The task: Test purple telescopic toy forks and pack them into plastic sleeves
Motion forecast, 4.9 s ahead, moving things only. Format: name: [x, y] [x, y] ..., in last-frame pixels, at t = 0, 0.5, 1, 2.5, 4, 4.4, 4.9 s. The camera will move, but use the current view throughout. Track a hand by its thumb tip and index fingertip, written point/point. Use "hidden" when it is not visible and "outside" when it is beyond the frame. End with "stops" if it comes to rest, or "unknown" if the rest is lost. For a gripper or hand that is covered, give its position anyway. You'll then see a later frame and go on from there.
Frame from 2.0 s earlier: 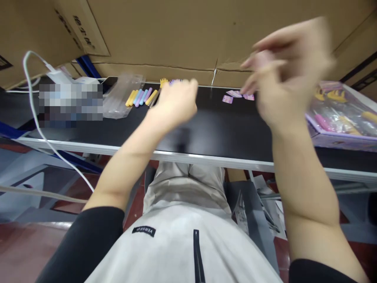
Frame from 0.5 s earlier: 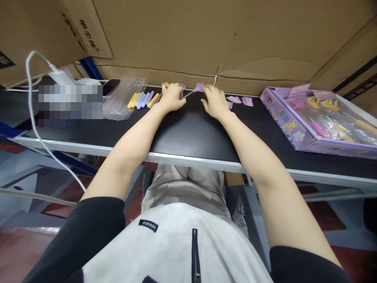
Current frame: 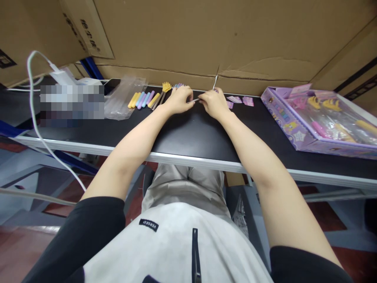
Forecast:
purple toy fork with telescopic metal shaft: [199, 99] [201, 98] [201, 99] [201, 99] [206, 94] [207, 94] [212, 91]
purple handle grip: [145, 99] hidden hidden hidden [174, 94] [174, 92] [178, 91]
right hand: [200, 100]/[195, 101] [200, 98]/[198, 102] [202, 99]/[199, 102] [200, 99]/[199, 103] [210, 98]/[207, 96] [209, 98]/[207, 97] [214, 95]/[212, 99]

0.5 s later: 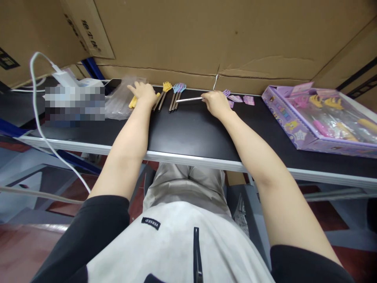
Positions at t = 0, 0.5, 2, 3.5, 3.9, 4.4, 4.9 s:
purple toy fork with telescopic metal shaft: [201, 97] [201, 98] [201, 99] [207, 94] [208, 94] [212, 91] [213, 94]
right hand: [200, 97]/[199, 101] [202, 99]/[200, 102] [201, 99]/[200, 102] [211, 97]/[207, 96] [209, 97]/[208, 97] [214, 94]/[212, 98] [213, 97]/[212, 102]

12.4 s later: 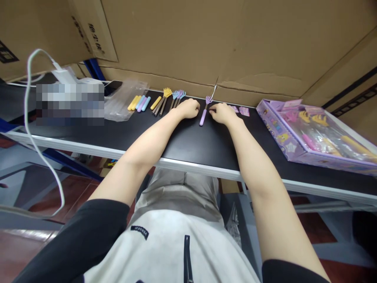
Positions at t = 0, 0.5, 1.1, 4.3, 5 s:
purple toy fork with telescopic metal shaft: [207, 105] [202, 103] [205, 102] [202, 100] [214, 96]
purple handle grip: [203, 117] [200, 118] [195, 115] [185, 108] [189, 115]
left hand: [195, 110]/[198, 112] [202, 115]/[199, 110] [198, 113]/[196, 112] [190, 108]/[190, 112] [198, 110]/[198, 111]
right hand: [210, 112]/[207, 110] [205, 116]/[200, 112] [211, 111]/[207, 107] [247, 65]/[277, 37] [218, 90]/[216, 97]

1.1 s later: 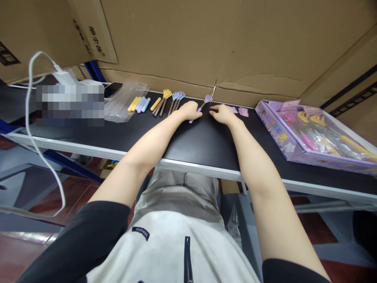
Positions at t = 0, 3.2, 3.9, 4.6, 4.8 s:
purple toy fork with telescopic metal shaft: [204, 103] [202, 101] [214, 97] [220, 97] [221, 97]
purple handle grip: [195, 116] [185, 109] [189, 116] [190, 112] [192, 108]
left hand: [198, 114]/[196, 113] [190, 109]/[190, 113] [198, 110]/[198, 112] [201, 110]/[201, 111] [201, 108]/[201, 110]
right hand: [210, 112]/[207, 108] [246, 67]/[275, 39] [217, 92]/[216, 98] [220, 84]/[220, 98] [222, 84]/[222, 97]

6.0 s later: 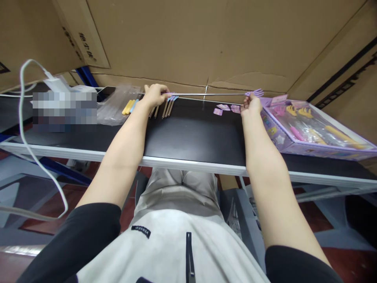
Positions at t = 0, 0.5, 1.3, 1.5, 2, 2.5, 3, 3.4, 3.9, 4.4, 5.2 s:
purple toy fork with telescopic metal shaft: [219, 94] [214, 92] [220, 89] [224, 92] [217, 90] [211, 93] [217, 87] [217, 91] [212, 90] [211, 90] [193, 99]
purple handle grip: [163, 95] [185, 100] [172, 95] [165, 94] [184, 98] [184, 98] [167, 92] [160, 93] [186, 94] [187, 100] [188, 111]
left hand: [168, 96]/[169, 96] [191, 100]/[191, 102] [178, 94]/[178, 96] [170, 94]/[171, 96] [187, 97]/[186, 99] [189, 98]/[190, 101] [173, 92]/[173, 94] [167, 92]/[165, 95] [191, 93]/[191, 97] [193, 100]/[192, 102] [191, 102]/[191, 107]
right hand: [251, 83]/[250, 96] [213, 80]/[212, 94] [241, 77]/[234, 89] [254, 80]/[248, 93] [223, 82]/[223, 92] [212, 81]/[211, 94] [236, 79]/[233, 89] [254, 77]/[244, 92] [210, 78]/[210, 92] [207, 85]/[209, 94] [192, 107]/[190, 108]

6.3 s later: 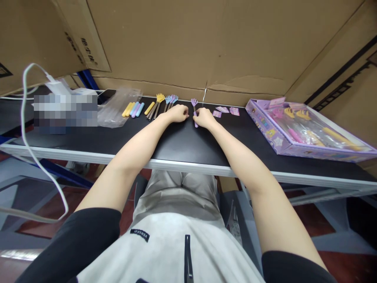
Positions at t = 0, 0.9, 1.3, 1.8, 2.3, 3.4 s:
clear plastic sleeve: hidden hidden hidden hidden [123, 105] [134, 87]
left hand: [186, 116]/[187, 117] [186, 118]/[187, 118] [186, 118]/[187, 118] [144, 96]/[142, 94] [126, 104]/[108, 100] [140, 69]/[130, 65]
right hand: [195, 117]/[194, 115] [200, 117]/[202, 115] stops

